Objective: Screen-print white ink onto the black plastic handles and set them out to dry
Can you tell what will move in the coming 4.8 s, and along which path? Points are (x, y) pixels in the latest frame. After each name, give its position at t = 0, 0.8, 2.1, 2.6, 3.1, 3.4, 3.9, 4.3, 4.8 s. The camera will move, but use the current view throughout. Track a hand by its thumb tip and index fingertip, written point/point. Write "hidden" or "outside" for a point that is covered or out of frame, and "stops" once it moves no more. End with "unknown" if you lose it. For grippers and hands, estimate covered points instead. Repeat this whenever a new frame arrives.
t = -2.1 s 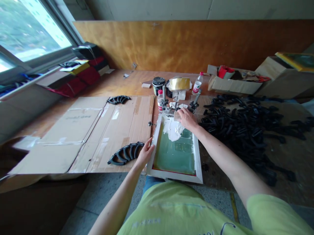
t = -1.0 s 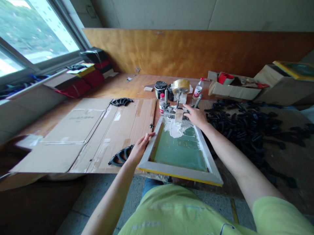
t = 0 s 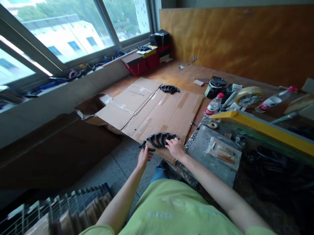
screen printing frame with green mesh: (265, 129) (265, 129) (265, 129) (265, 129) (265, 129) (231, 134) (221, 156) (207, 163) (208, 163)
small wooden squeegee: (242, 122) (242, 122) (242, 122) (242, 122) (242, 122) (242, 122) (242, 122) (231, 137) (229, 155)
bunch of black plastic handles: (161, 140) (156, 134) (164, 94) stops
black plastic handle: (146, 147) (145, 134) hidden hidden hidden hidden hidden hidden hidden
black plastic handle: hidden hidden hidden hidden (274, 171) (233, 153) hidden hidden hidden
left hand: (150, 145)/(152, 151) (148, 136)/(146, 140) (165, 104)/(163, 98) unknown
right hand: (166, 147)/(166, 143) (160, 140)/(162, 138) (166, 106)/(166, 104) (257, 176)/(251, 170) (254, 168)/(255, 166) (227, 155)/(224, 152) unknown

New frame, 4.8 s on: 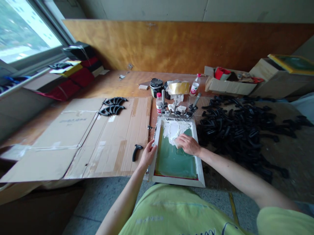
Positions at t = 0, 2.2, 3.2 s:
screen printing frame with green mesh: (177, 152) (182, 147) (176, 152)
small wooden squeegee: (179, 142) (179, 114) (177, 139)
left hand: (157, 145)/(155, 141) (149, 132)/(155, 132) (157, 148)/(155, 142)

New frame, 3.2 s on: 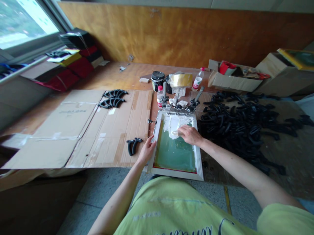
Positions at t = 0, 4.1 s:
screen printing frame with green mesh: (176, 146) (194, 114)
small wooden squeegee: (178, 133) (179, 103)
right hand: (178, 133)/(175, 131) (165, 158)/(157, 152)

